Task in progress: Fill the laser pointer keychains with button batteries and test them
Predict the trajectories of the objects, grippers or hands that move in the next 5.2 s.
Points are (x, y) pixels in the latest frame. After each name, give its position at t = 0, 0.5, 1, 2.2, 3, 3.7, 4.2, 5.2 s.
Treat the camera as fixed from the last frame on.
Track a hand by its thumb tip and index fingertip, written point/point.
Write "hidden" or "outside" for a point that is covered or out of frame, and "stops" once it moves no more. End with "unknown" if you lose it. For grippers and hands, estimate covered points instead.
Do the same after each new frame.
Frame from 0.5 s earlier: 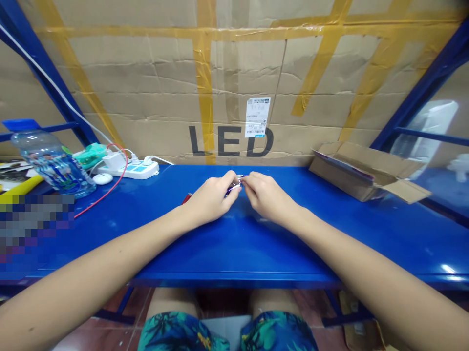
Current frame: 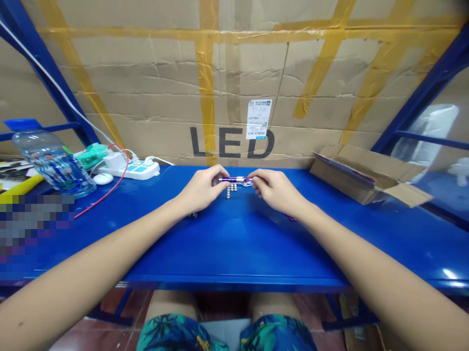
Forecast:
purple laser pointer keychain: (233, 179) (239, 188) (244, 186) (243, 185) (243, 186) (243, 184) (247, 184) (248, 164)
left hand: (229, 183)/(229, 180) (241, 189)/(243, 184) (209, 148)/(235, 162) (208, 150)/(234, 165) (209, 149)/(234, 165) (208, 150)/(235, 167) (209, 151)/(235, 167) (205, 150)/(213, 162)
right hand: (253, 179)/(246, 184) (243, 188)/(242, 196) (249, 183)/(253, 194) (248, 181)/(250, 192) (249, 182)/(251, 192) (248, 183)/(251, 190) (254, 183)/(254, 189) (250, 166)/(249, 170)

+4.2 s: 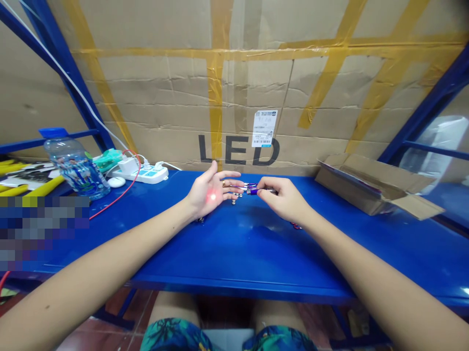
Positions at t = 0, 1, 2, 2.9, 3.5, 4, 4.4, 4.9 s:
purple laser pointer keychain: (253, 191) (253, 172) (240, 182) stops
blue laser pointer: hidden (206, 211) (206, 211) (206, 211) (206, 211) (232, 207) (253, 204) (256, 196)
left hand: (218, 159)/(241, 175) (214, 158)/(221, 169) (205, 165)/(211, 171) (209, 167)/(214, 174) (207, 198)/(214, 200) (208, 201)/(216, 204) (222, 206)/(229, 209) (228, 204)/(238, 207)
right hand: (260, 191)/(260, 197) (256, 173)/(255, 178) (241, 180)/(239, 180) (240, 183)/(237, 182) (222, 200)/(216, 204) (210, 216)/(210, 219) (259, 214)/(257, 207) (258, 201)/(259, 197)

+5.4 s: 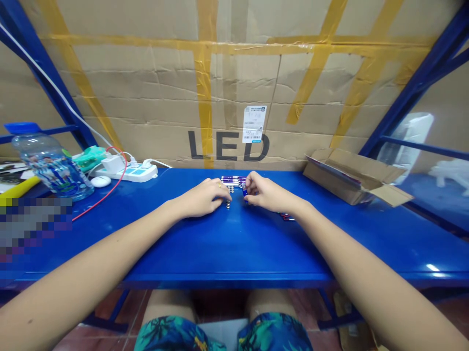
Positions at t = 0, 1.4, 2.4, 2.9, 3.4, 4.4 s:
left hand: (222, 200)/(231, 205) (236, 198)/(239, 200) (227, 208)/(225, 211) (239, 198)/(240, 199) (234, 200)/(234, 201) (235, 193)/(239, 194)
right hand: (246, 199)/(246, 189) (243, 201)/(238, 204) (246, 202)/(238, 205) (245, 202)/(240, 205) stops

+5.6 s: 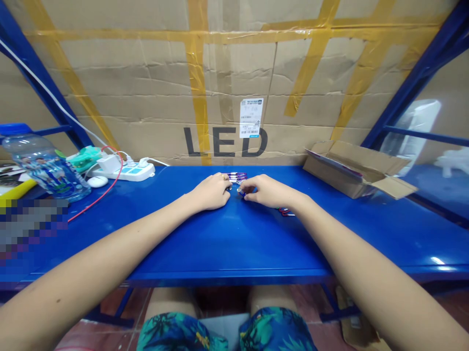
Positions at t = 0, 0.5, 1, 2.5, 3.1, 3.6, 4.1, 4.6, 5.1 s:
blue laser pointer: (241, 191) (241, 192) (241, 193) (243, 192) (242, 195) (234, 196) (224, 192) (224, 196) (221, 189)
silver button batteries: (229, 188) (229, 188) (229, 191) (225, 202) stops
left hand: (228, 191)/(232, 189) (226, 190)/(232, 188) (224, 190)/(234, 191) (217, 196)/(229, 199) (209, 210)/(211, 208) (226, 178)/(228, 178) (230, 175)/(231, 176) (234, 180)/(229, 180) (228, 172)/(215, 170)
right hand: (247, 196)/(242, 199) (248, 197)/(241, 199) (248, 198)/(241, 199) (247, 198)/(242, 198) (246, 199)/(240, 199) (235, 203)/(237, 203) (221, 193)/(227, 202) (232, 182)/(232, 182) (226, 197)/(231, 192)

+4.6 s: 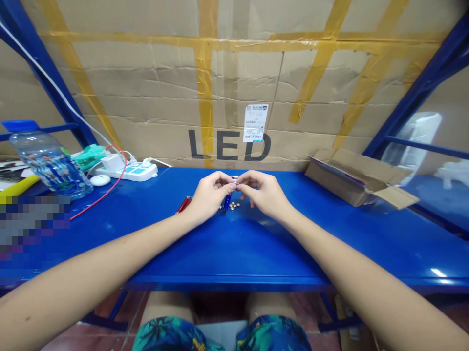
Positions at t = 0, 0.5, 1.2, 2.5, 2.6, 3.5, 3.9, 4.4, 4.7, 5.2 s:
blue laser pointer: (228, 200) (225, 192) (227, 185) (229, 194) (230, 196) (232, 197) (235, 194) (235, 187) (219, 180) (222, 184)
blue carabiner clip: hidden hidden hidden hidden hidden hidden hidden (275, 211) (275, 207) (254, 202)
left hand: (238, 184)/(234, 184) (233, 176)/(220, 173) (233, 179)/(227, 174) (238, 193)/(235, 201) (239, 196)/(237, 199) (240, 198)/(237, 201) (237, 194)/(234, 206) (235, 187)/(236, 190) (226, 177)/(226, 179) (229, 183)/(229, 184)
right hand: (237, 186)/(237, 186) (231, 200)/(236, 196) (238, 193)/(241, 193) (244, 194)/(242, 203) (244, 195)/(246, 206) (244, 195)/(248, 205) (243, 195)/(248, 204) (246, 188)/(255, 197) (267, 204)/(279, 205) (254, 209)/(260, 211)

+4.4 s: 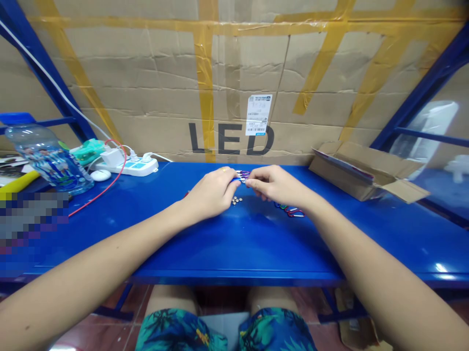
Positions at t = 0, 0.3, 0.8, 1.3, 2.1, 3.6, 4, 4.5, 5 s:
blue laser pointer: (237, 180) (221, 173) (224, 177) (231, 180) (231, 183) (236, 176) (237, 180) (242, 180) (243, 180)
blue carabiner clip: (279, 205) (278, 201) (256, 196) (247, 182) (244, 182) (246, 184) (251, 183) (257, 182) (259, 182)
left hand: (237, 181)/(238, 184) (228, 171)/(228, 173) (231, 176)/(231, 178) (237, 186)/(238, 180) (232, 185)/(233, 189) (231, 175)/(230, 172) (217, 147)/(235, 161) (206, 140)/(232, 158) (203, 141)/(229, 159)
right hand: (249, 182)/(258, 191) (270, 198)/(282, 200) (257, 203)/(263, 205) (246, 181)/(245, 179) (243, 180)/(249, 193) (245, 177)/(242, 179) (239, 183)/(235, 188) (244, 183)/(240, 187) (245, 183)/(242, 189)

